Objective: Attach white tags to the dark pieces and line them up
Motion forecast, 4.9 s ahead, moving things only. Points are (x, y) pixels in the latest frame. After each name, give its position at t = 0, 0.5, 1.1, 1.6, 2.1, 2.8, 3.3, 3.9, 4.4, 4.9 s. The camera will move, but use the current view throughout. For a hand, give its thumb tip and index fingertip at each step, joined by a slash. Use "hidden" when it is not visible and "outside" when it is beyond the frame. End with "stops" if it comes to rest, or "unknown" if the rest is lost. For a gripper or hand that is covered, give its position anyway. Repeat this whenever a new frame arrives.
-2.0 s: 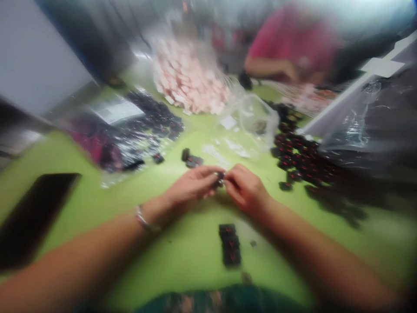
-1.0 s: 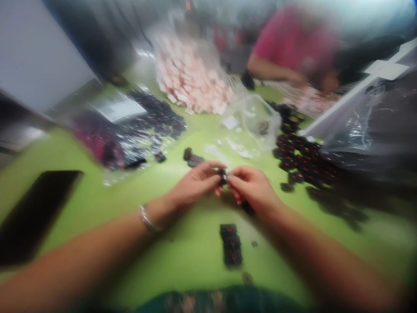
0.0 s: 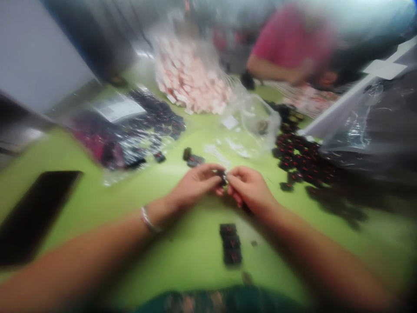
small black piece with red mark: (222, 177) (224, 180) (223, 179) (223, 179) (224, 180) (224, 181) (212, 205) hidden hidden hidden
left hand: (226, 179)/(227, 171) (225, 184)/(228, 176) (225, 181)/(226, 173) (224, 179)/(225, 171) (226, 184)/(227, 175) (227, 184)/(226, 175) (197, 153)/(198, 156) (201, 167)/(204, 163) (194, 161)/(203, 157) (205, 158)/(207, 148)
right hand: (226, 175)/(229, 181) (226, 181)/(232, 185) (224, 178)/(229, 183) (225, 175)/(228, 181) (226, 183)/(230, 183) (226, 182)/(231, 185) (213, 204)/(216, 206) (261, 212)/(264, 216) unknown

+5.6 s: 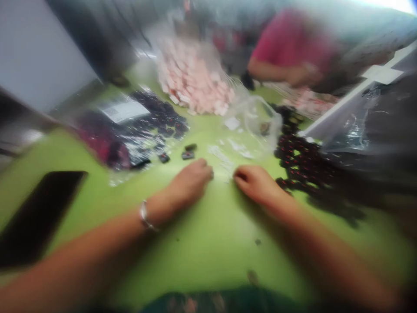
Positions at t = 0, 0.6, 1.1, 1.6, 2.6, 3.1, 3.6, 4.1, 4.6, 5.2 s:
small black piece with red mark: (211, 171) (213, 180) (222, 181) (223, 182) (215, 166) (220, 174) (223, 179) (224, 178) (226, 179) (225, 181)
left hand: (211, 176)/(210, 177) (211, 180)/(218, 176) (228, 180)/(230, 176) (226, 180)/(230, 177) (217, 165)/(217, 158) (223, 175)/(225, 167) (226, 178)/(228, 173) (225, 181)/(225, 172) (226, 182)/(224, 175) (227, 181)/(225, 176)
right hand: (236, 178)/(234, 181) (232, 181)/(230, 184) (232, 179)/(230, 183) (230, 180)/(228, 184) (226, 183)/(227, 186) (234, 174)/(233, 179) (230, 177)/(228, 180) (227, 177)/(230, 182) (227, 179)/(232, 184) (228, 180)/(232, 186)

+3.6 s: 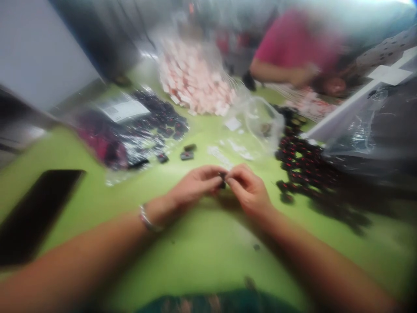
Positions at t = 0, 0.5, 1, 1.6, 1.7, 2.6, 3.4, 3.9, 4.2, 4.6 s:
small black piece with red mark: (222, 181) (223, 180) (225, 181) (225, 183) (225, 183) (225, 184) (226, 184) (225, 183) (222, 207) (223, 234)
small black piece with red mark: (187, 156) (187, 156) (187, 156) (187, 156) (187, 156) (187, 156) (187, 156) (187, 156) (193, 160) (201, 165)
left hand: (225, 180)/(228, 174) (224, 183)/(224, 173) (225, 184)/(223, 176) (225, 183)/(224, 177) (225, 183)/(225, 177) (224, 183)/(225, 176) (224, 185)/(225, 178) (229, 190)/(227, 181) (201, 161)/(200, 156) (195, 164)/(204, 165)
right hand: (229, 179)/(227, 182) (225, 179)/(229, 184) (226, 181)/(231, 187) (226, 182)/(231, 188) (227, 180)/(231, 186) (227, 182)/(232, 186) (227, 182)/(234, 187) (226, 182)/(231, 190) (223, 202)/(228, 210) (241, 173)/(239, 176)

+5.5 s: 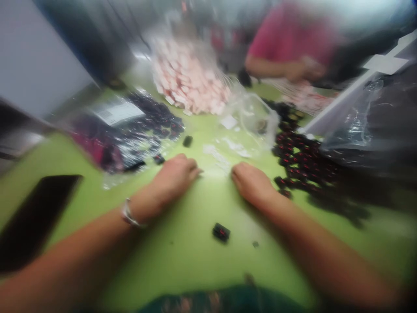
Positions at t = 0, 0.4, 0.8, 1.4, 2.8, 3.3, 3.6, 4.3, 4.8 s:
small black piece with red mark: (194, 179) (193, 186) (194, 191) (217, 184) (222, 184) (207, 163) (208, 165) (218, 177) (219, 178)
left hand: (201, 169)/(196, 173) (196, 182)/(205, 182) (202, 182)/(195, 186) (216, 191)/(219, 185) (221, 189)/(223, 177) (210, 165)/(208, 156) (212, 168)/(210, 158) (219, 181)/(222, 170) (219, 181)/(223, 171)
right hand: (235, 174)/(235, 178) (235, 176)/(235, 178) (236, 175)/(236, 179) (228, 176)/(228, 179) (223, 185)/(228, 178) (232, 172)/(229, 174) (227, 176)/(227, 179) stops

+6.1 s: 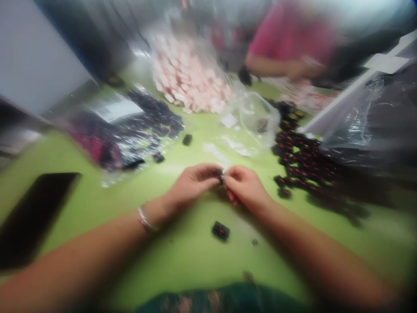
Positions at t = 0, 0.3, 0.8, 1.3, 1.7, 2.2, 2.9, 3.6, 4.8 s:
small black piece with red mark: (221, 177) (220, 176) (222, 179) (220, 176) (222, 179) (221, 176) (221, 176) (221, 177) (198, 229)
left hand: (221, 181)/(224, 170) (222, 181)/(223, 171) (223, 184)/(226, 175) (222, 180)/(222, 170) (223, 185)/(226, 175) (221, 182)/(224, 171) (222, 182)/(224, 171) (222, 183)/(224, 172) (191, 155)/(199, 152)
right hand: (222, 178)/(228, 182) (222, 179)/(227, 182) (224, 180)/(228, 184) (221, 174)/(225, 179) (226, 182)/(229, 183) (222, 177)/(227, 181) (224, 173)/(227, 180) (223, 177)/(227, 182) (232, 175)/(230, 179)

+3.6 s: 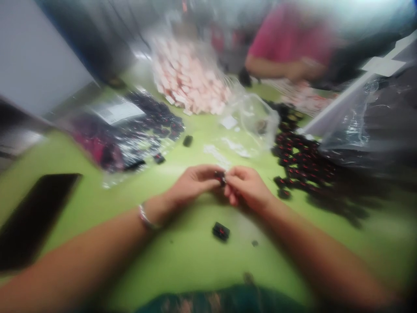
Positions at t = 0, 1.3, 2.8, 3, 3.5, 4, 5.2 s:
small black piece with red mark: (222, 178) (198, 230) stops
small black piece with red mark: (188, 141) (188, 148) (217, 178) (217, 179) (208, 161) (209, 164) (216, 174)
left hand: (222, 184)/(224, 173) (191, 156)/(199, 153) (219, 179)/(224, 170) (219, 180)/(224, 172) (210, 163)/(211, 155) (212, 166)/(213, 157) (217, 177)/(220, 169)
right hand: (223, 177)/(227, 183) (232, 175)/(230, 180) (223, 179)/(223, 183) (221, 181)/(225, 182) (237, 161)/(239, 166) (227, 171)/(226, 173) (221, 174)/(226, 177)

